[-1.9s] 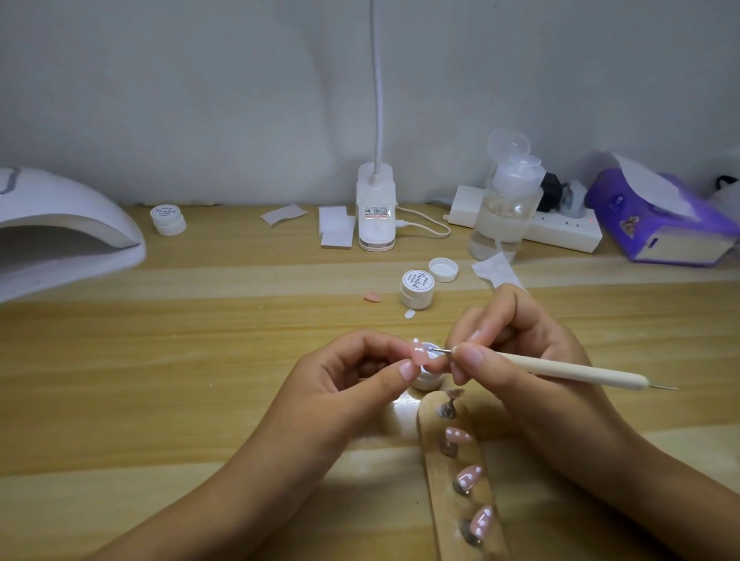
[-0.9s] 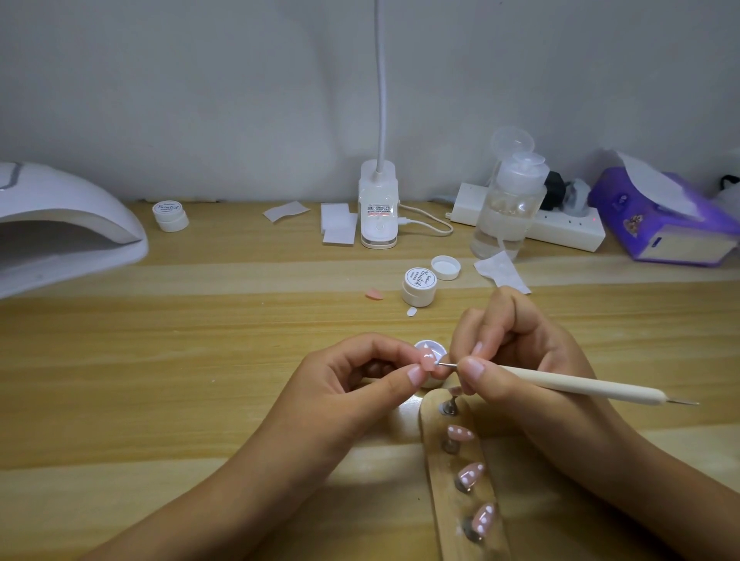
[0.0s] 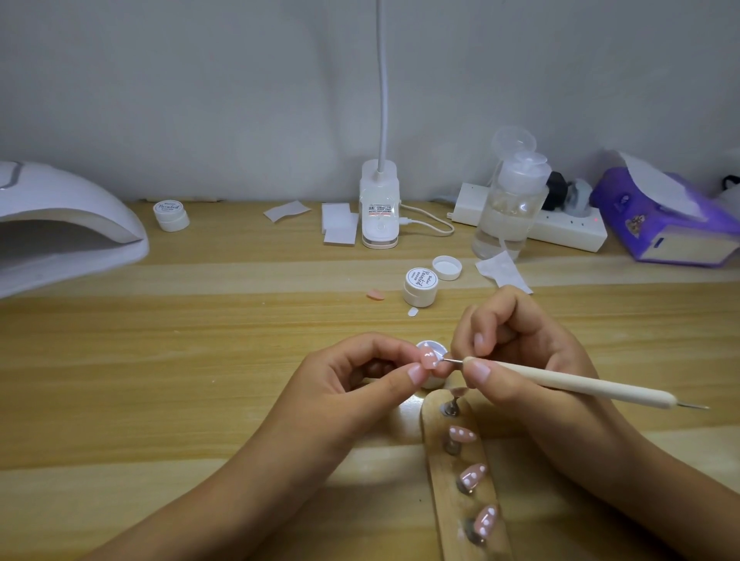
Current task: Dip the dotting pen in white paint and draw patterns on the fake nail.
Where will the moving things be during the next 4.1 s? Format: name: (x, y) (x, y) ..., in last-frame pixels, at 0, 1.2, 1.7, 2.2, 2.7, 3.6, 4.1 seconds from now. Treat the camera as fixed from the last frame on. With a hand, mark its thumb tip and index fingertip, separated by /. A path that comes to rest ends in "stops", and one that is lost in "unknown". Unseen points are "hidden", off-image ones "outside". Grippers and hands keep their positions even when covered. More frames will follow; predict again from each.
cream dotting pen: (572, 383) (567, 382) (568, 382) (567, 384) (568, 383) (565, 384) (558, 375)

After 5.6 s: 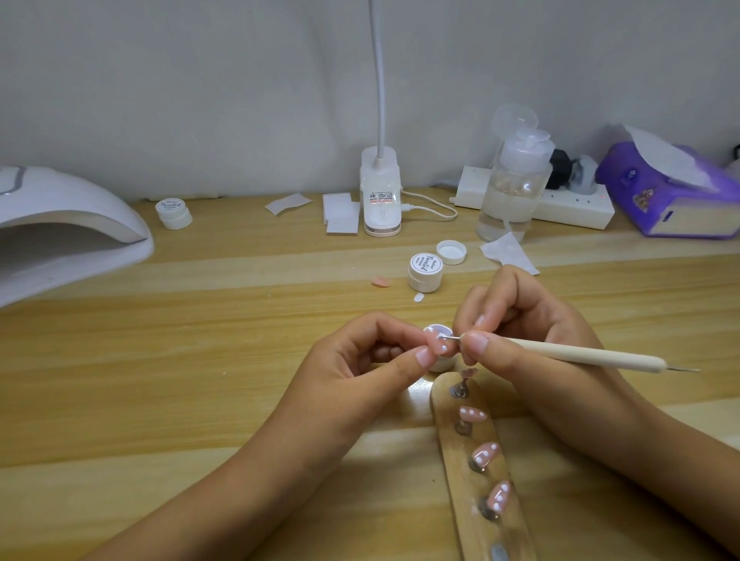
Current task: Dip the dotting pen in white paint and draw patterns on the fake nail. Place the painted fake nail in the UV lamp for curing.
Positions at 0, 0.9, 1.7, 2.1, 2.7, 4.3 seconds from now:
cream dotting pen: (569, 353) (570, 352) (573, 312) (510, 334) (536, 381) (573, 281)
pink polka-dot fake nail: (436, 342) (436, 343) (431, 337) outside (504, 559) hidden
rounded wooden holder with dotted nails: (479, 466) (479, 466) (479, 466) (479, 466) (479, 466) outside
left hand: (437, 356)/(446, 351) (439, 356)/(446, 352) (438, 359)/(443, 339) outside (493, 547)/(467, 531) outside
right hand: (470, 340)/(489, 333) (470, 340)/(489, 333) (494, 286)/(509, 271) (506, 322)/(473, 298) (558, 370)/(494, 339) outside

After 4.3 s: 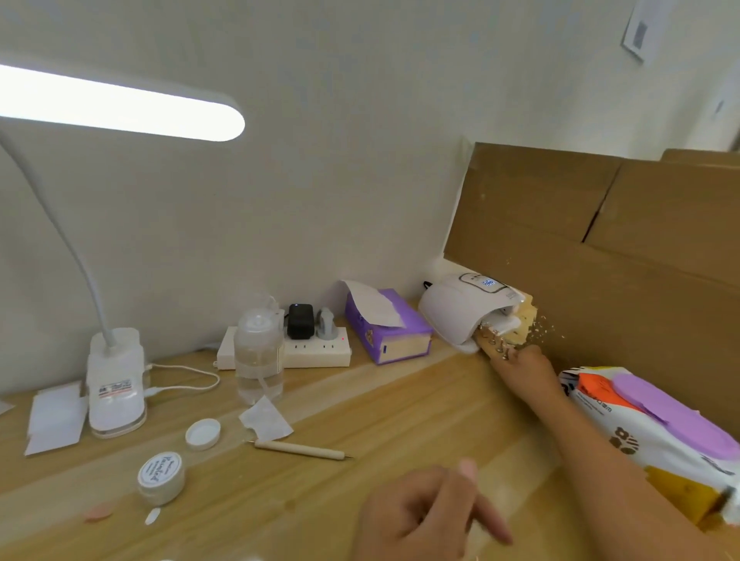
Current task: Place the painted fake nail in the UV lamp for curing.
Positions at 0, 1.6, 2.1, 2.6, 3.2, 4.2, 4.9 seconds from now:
right hand: (489, 355)/(507, 361) (363, 337)/(365, 340) unknown

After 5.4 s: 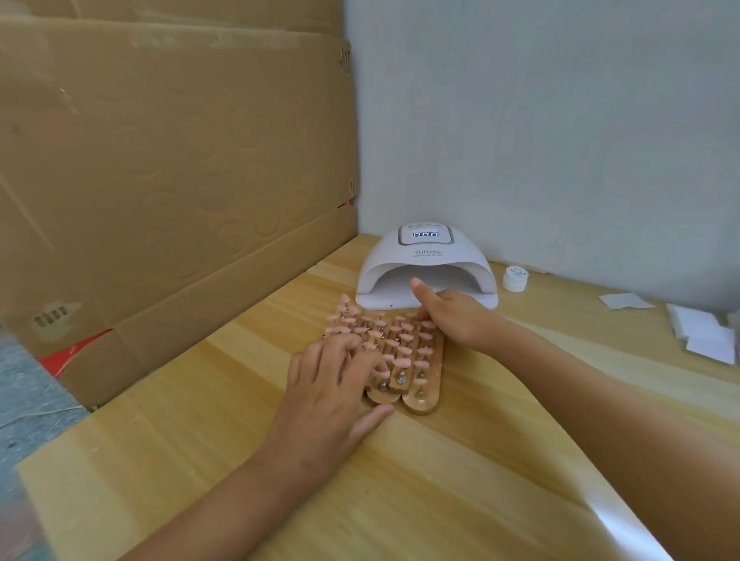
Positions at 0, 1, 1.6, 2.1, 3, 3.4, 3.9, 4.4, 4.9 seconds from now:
narrow wooden strip with pink nails: (404, 356) (537, 380) (606, 399) stops
narrow wooden strip with pink nails: (372, 338) (372, 338) (372, 338) (357, 347) (384, 365) (476, 343) (569, 379) stops
narrow wooden strip with pink nails: (342, 326) (342, 326) (342, 326) (342, 326) (342, 326) (342, 326) (342, 326) (342, 326) (330, 357)
left hand: (391, 410)/(376, 367) (512, 400)/(509, 421) (438, 385)/(436, 383) (361, 390)/(348, 369) (378, 405)/(371, 404) (465, 377)/(462, 385) (554, 394)/(543, 411) (315, 392)/(302, 392) (339, 405)/(320, 389)
right hand: (409, 278)/(412, 322) (553, 272)/(528, 328) (540, 285)/(522, 311) (367, 284)/(396, 323) (377, 263)/(380, 327) (472, 238)/(454, 301) (561, 283)/(561, 328) (361, 282)/(386, 328) (334, 282)/(355, 329)

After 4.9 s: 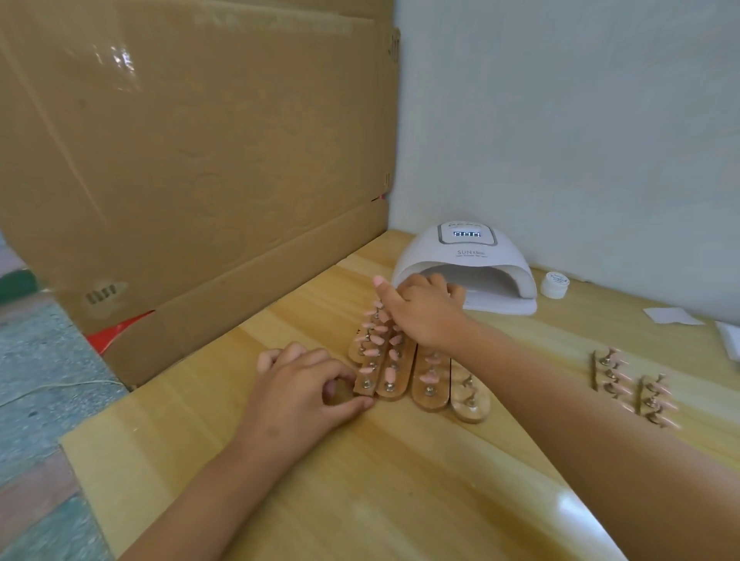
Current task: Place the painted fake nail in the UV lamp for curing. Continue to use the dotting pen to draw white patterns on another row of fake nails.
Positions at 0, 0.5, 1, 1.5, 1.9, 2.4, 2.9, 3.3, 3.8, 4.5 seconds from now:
narrow wooden strip with pink nails: (656, 407) (656, 407) (656, 407) (656, 407) (702, 437) outside outside outside stops
narrow wooden strip with pink nails: (375, 354) (435, 341) (579, 376) stops
plain pink fake nail: hidden hidden hidden hidden (712, 393) outside outside outside outside outside
left hand: (380, 403)/(360, 386) (452, 391)/(409, 379) (603, 418)/(561, 396) (700, 477)/(630, 438) (710, 480)/(653, 453) outside outside outside outside outside
right hand: (376, 278)/(393, 327) (444, 237)/(428, 299) (565, 286)/(565, 339) outside outside outside outside outside outside outside

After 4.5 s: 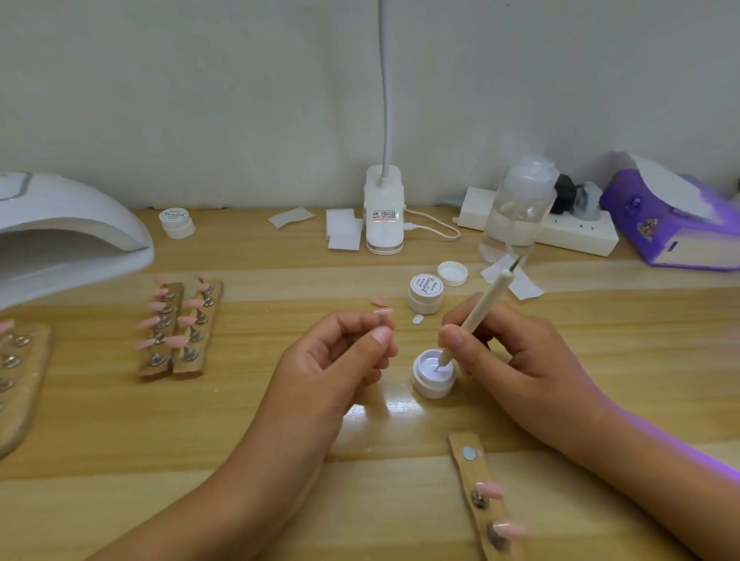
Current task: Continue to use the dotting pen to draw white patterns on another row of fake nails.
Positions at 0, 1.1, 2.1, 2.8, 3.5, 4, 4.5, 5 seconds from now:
cream dotting pen: (476, 315) (605, 389) (599, 393) (591, 404) (589, 402) (588, 402) (585, 402) (612, 358)
plain pink fake nail: (383, 312) (437, 385) (457, 412) stops
left hand: (386, 334)/(398, 317) (443, 415)/(440, 403) (463, 437)/(458, 423) stops
right hand: (444, 330)/(444, 349) (501, 359)/(545, 386) (493, 366)/(542, 397) (508, 376)/(532, 402) (497, 376)/(532, 401) (494, 372)/(530, 401) (492, 376)/(528, 401) (541, 330)/(528, 324)

